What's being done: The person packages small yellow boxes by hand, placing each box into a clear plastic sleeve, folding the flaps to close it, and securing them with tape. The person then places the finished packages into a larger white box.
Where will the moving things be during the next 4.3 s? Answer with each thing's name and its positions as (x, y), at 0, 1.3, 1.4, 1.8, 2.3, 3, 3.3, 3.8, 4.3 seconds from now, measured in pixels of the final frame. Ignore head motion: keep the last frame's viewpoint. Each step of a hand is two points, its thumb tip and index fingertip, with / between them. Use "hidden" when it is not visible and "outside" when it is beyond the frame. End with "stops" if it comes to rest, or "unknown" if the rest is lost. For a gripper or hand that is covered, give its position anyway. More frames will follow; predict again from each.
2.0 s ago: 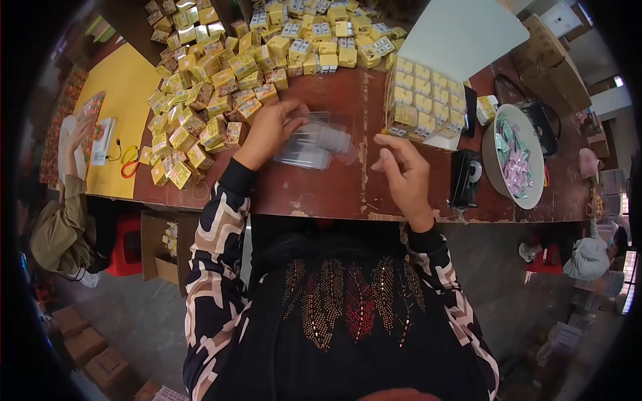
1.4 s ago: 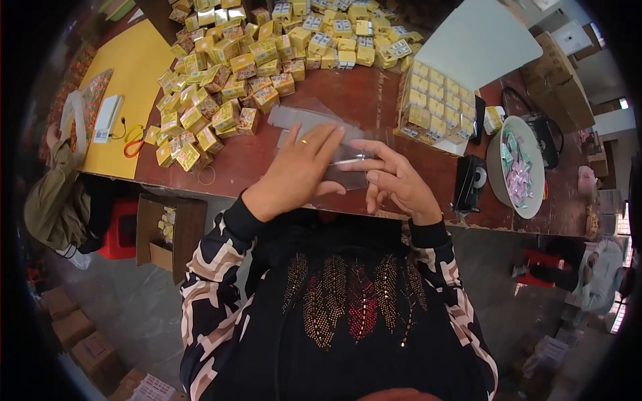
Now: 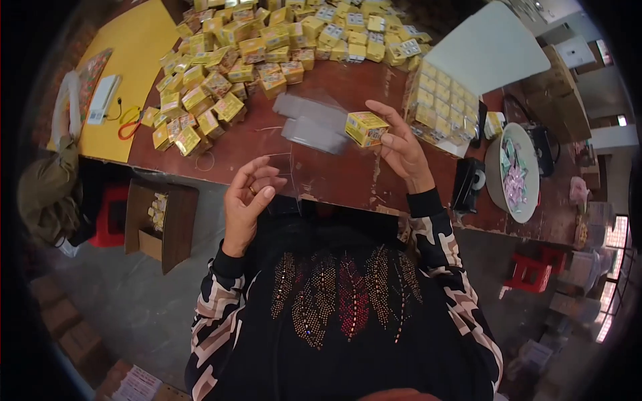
clear plastic sleeve: (282, 180) (344, 175) (347, 176) (373, 161) (378, 170) (375, 174) (373, 178) (373, 164) (375, 172)
small yellow printed box: (366, 128) (388, 162) (382, 168) (374, 163) (378, 173) (375, 176) (373, 180) (372, 165) (375, 175)
left hand: (272, 189)/(267, 160) (357, 194)/(352, 159) (361, 195)/(356, 160) (367, 183)/(358, 142) (372, 184)/(369, 152) (373, 191)/(367, 151) (369, 187)/(370, 156) (368, 172)/(365, 146) (373, 186)/(372, 150)
right hand: (383, 137)/(369, 105) (397, 179)/(394, 152) (390, 182)/(386, 155) (389, 175)/(402, 140) (385, 179)/(394, 163) (383, 168)/(386, 165) (380, 171)/(379, 171) (393, 177)/(388, 145) (382, 164)/(378, 159)

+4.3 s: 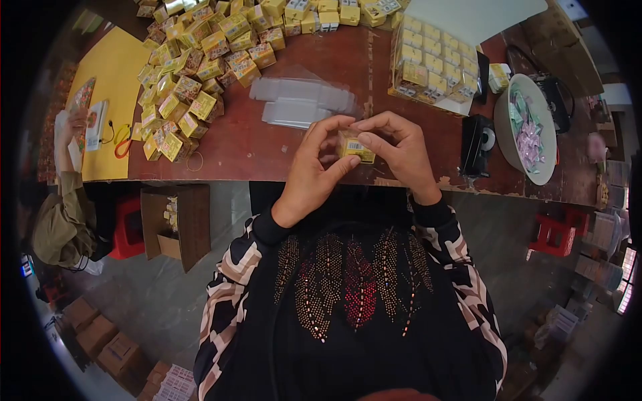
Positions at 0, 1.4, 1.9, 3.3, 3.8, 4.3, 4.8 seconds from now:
clear plastic sleeve: (357, 145) (359, 147) (354, 171) (338, 148) (341, 148) (354, 161) (363, 162)
small yellow printed box: (357, 148) (359, 148) (343, 186) (335, 162) (336, 158) (352, 167) (363, 176)
small pale yellow cube-shaped item: hidden hidden hidden (390, 140) (390, 133) (365, 136) (363, 152)
left hand: (357, 161)/(349, 121) (353, 151)/(350, 132) (344, 186)/(348, 145) (329, 159)/(326, 131) (334, 161)/(327, 133) (349, 172)/(347, 140) (359, 173)/(355, 128)
right hand: (364, 135)/(359, 130) (367, 151)/(365, 134) (364, 162)/(353, 140) (398, 132)/(391, 130) (390, 140)/(400, 118) (376, 148)/(374, 121) (371, 160)/(375, 128)

